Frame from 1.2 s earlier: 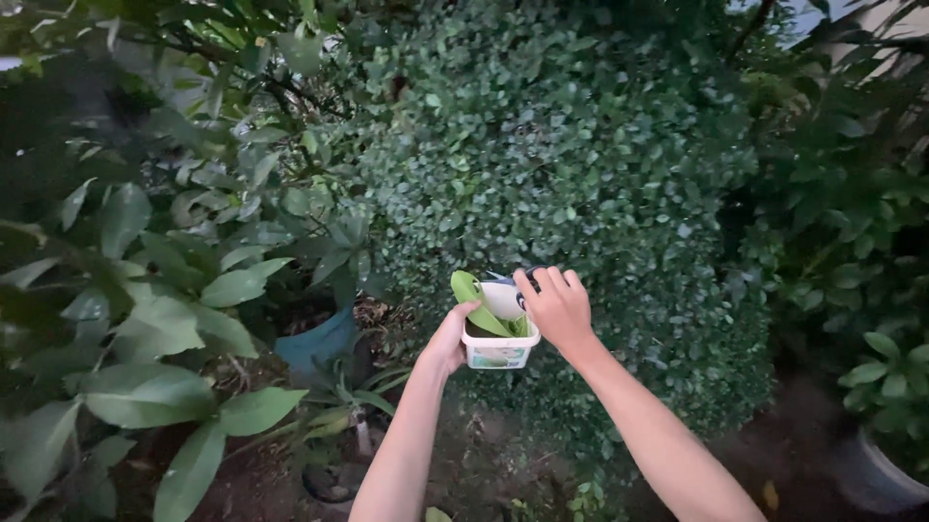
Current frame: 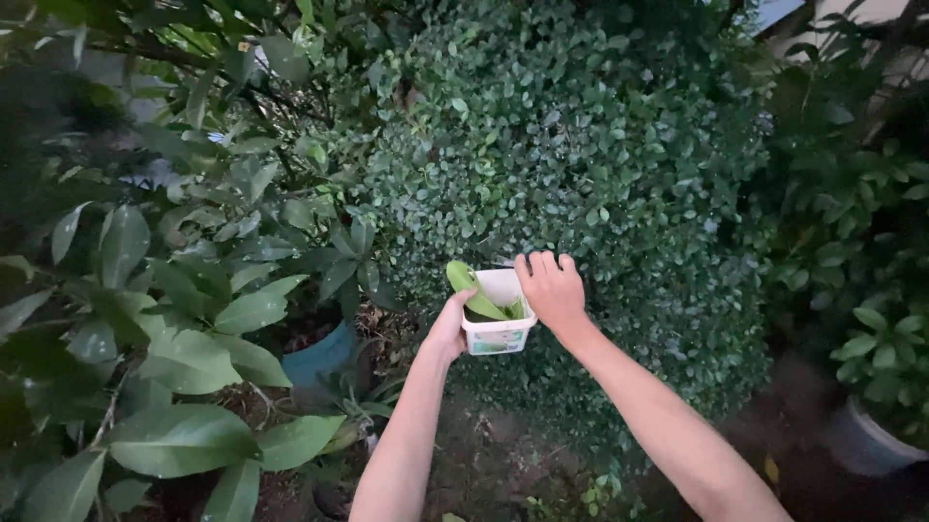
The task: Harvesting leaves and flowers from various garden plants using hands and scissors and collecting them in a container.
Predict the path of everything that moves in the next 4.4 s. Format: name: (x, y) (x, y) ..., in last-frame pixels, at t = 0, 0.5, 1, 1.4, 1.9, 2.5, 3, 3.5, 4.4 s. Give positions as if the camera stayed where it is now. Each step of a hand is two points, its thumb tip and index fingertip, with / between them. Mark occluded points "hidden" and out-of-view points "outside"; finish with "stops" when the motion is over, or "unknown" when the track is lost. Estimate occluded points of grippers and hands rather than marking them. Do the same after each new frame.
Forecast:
white plastic container of leaves: (496, 315) (479, 302) (479, 298) (478, 295) (483, 296) (465, 316) (427, 323) (393, 324) (451, 356)
black-handled scissors: (520, 262) (509, 261) (509, 259) (502, 252) (506, 260) (469, 296) (432, 302) (399, 301) (448, 356)
left hand: (485, 282)/(486, 298) (471, 264)/(474, 280) (468, 262)/(472, 280) (469, 261)/(472, 278) (473, 262)/(474, 271) (458, 282)/(466, 298) (420, 287)/(428, 299) (382, 289)/(394, 297) (441, 323)/(445, 322)
right hand: (528, 259)/(525, 260) (513, 256)/(517, 259) (517, 255)/(520, 261) (513, 250)/(512, 249) (516, 255)/(520, 259) (477, 297)/(470, 281) (429, 326)/(440, 294) (397, 320)/(403, 299) (439, 369)/(454, 355)

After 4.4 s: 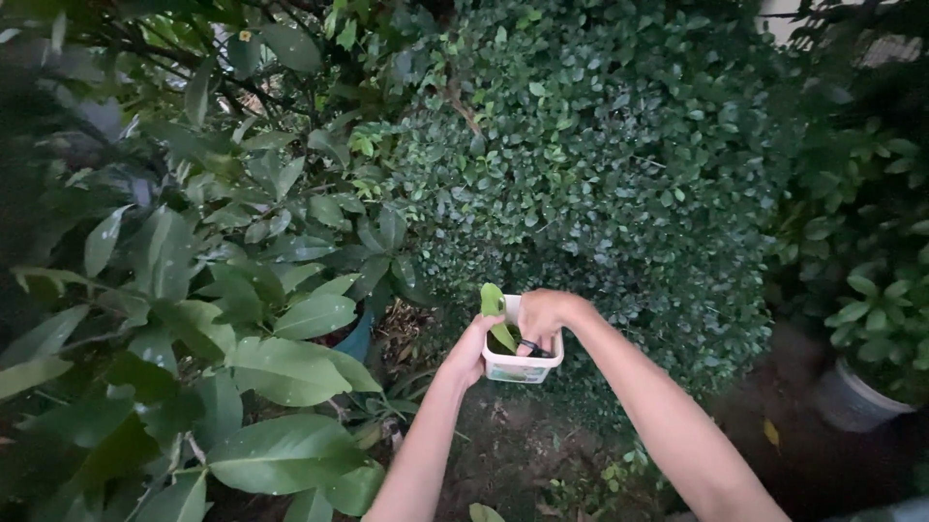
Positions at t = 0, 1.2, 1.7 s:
white plastic container of leaves: (518, 345) (586, 368) (628, 452)
left hand: (508, 313)/(506, 312) (581, 330)/(571, 330) (603, 418)/(611, 414)
right hand: (519, 359)/(530, 344) (588, 358)/(595, 367) (624, 429)/(666, 449)

